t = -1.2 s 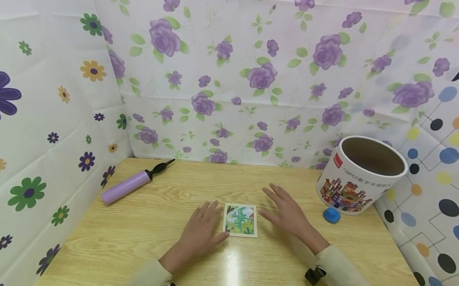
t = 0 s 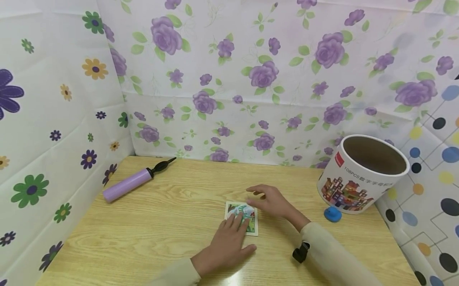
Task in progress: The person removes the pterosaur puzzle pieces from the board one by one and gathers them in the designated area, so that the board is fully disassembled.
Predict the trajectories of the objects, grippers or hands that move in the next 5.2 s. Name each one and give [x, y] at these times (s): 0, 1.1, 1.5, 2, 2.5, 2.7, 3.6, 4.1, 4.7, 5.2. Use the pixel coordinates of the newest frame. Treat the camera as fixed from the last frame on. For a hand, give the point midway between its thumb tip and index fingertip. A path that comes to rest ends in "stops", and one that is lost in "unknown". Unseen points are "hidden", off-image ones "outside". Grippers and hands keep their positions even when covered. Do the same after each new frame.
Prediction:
puzzle piece with dark brown and green patch: [232, 208] [232, 208] [232, 208] [232, 207] [232, 207] [232, 206] [233, 205] [252, 200] [265, 204] [266, 206]
right hand: [244, 194] [233, 198] [229, 203] [228, 205] [228, 207] [228, 206] [231, 199] [249, 192] [261, 196] [262, 199]

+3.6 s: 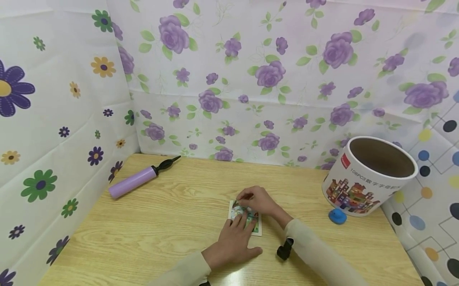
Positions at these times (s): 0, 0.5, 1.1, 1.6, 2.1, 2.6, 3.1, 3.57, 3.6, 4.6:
puzzle piece with dark brown and green patch: [237, 205] [256, 200] [269, 204] stops
right hand: [235, 199] [254, 192] [265, 196] [266, 199] [265, 199] [262, 196] [247, 196] [239, 200] [239, 200] [237, 206]

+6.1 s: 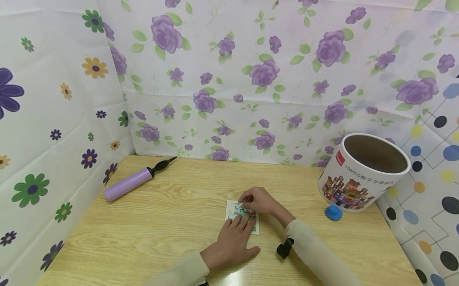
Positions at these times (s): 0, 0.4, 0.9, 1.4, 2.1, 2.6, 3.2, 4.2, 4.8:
puzzle piece with teal and white pattern: [242, 206] [243, 204] [262, 203] [274, 203] [278, 205] stops
right hand: [237, 202] [240, 197] [257, 196] [271, 197] [274, 199] [274, 199] [267, 194] [248, 202] [247, 205]

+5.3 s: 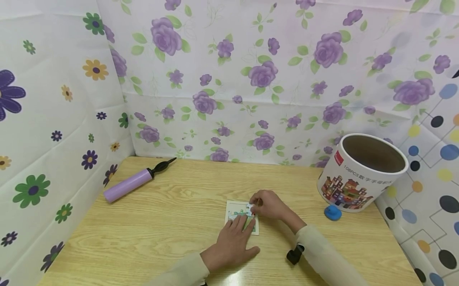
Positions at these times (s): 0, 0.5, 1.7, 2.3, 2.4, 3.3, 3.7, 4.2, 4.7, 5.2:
puzzle piece with white cloud and red spot: [250, 208] [250, 209] [278, 201] [289, 205] stops
right hand: [247, 205] [248, 204] [275, 196] [286, 198] [286, 199] [285, 198] [272, 198] [255, 200] [240, 203] [232, 207]

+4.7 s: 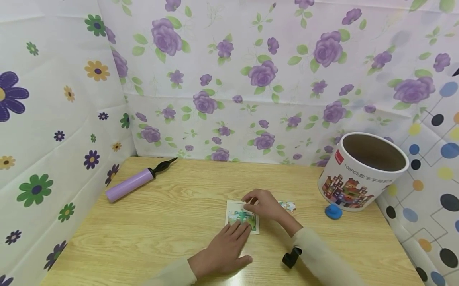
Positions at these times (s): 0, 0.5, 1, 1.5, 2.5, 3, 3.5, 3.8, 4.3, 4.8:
pale blue and white puzzle piece: [233, 216] [233, 216] [233, 217] [233, 217] [236, 210] [257, 208] [267, 213] stops
right hand: [241, 202] [232, 206] [228, 210] [228, 210] [233, 203] [252, 201] [262, 206] stops

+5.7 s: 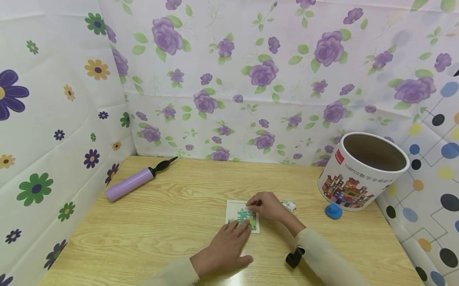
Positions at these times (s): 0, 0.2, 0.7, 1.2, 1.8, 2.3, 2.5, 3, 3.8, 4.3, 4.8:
mostly teal puzzle piece: [243, 214] [243, 214] [242, 216] [242, 216] [244, 214] [252, 210] [260, 209] [273, 212] [281, 218] stops
right hand: [244, 205] [241, 205] [238, 207] [238, 208] [240, 206] [251, 200] [257, 200] [271, 203] [276, 209] stops

